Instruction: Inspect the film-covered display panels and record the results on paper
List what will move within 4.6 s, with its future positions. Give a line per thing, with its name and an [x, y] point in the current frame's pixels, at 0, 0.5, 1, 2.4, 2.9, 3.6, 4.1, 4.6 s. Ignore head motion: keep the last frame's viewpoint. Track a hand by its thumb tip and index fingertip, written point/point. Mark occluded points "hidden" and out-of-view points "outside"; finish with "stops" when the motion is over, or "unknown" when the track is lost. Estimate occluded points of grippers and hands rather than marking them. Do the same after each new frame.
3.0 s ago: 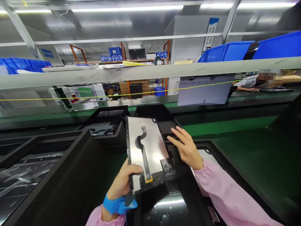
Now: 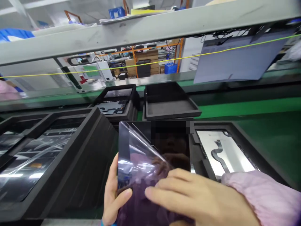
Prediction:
film-covered display panel: [154, 173] [151, 175] [173, 175] [174, 183] [154, 173] [18, 134] [40, 144] [36, 153]
film-covered display panel: [167, 170] [167, 170] [167, 170] [167, 170] [167, 170] [167, 170] [167, 170] [177, 165]
right hand: [164, 211]/[147, 204] outside [178, 127]/[189, 140] [183, 114]/[187, 129] unknown

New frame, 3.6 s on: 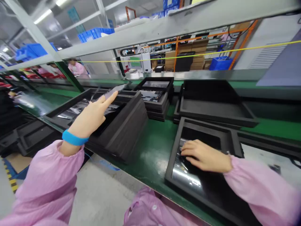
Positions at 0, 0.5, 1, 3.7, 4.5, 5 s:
film-covered display panel: [107, 96] [109, 107] [107, 112] stops
film-covered display panel: [200, 168] [200, 168] [214, 160] [248, 159] [188, 162] [206, 158]
left hand: [106, 119]/[116, 92] [117, 115]/[123, 102] [130, 115]/[133, 105] [194, 184]/[181, 140] [160, 157]/[154, 137] [166, 136]/[166, 126]
right hand: [187, 158]/[181, 160] [202, 139]/[199, 139] [237, 123]/[238, 118] unknown

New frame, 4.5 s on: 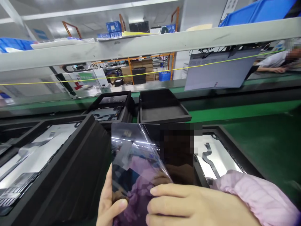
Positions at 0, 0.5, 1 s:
film-covered display panel: [153, 176] [159, 171] [165, 170]
left hand: [121, 190]/[113, 164] [124, 161]/[122, 148] [128, 156]/[129, 150]

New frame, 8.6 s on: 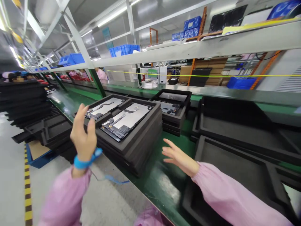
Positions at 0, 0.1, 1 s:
right hand: [163, 146]/[163, 139] [158, 139]/[160, 135] [158, 163]/[153, 146]

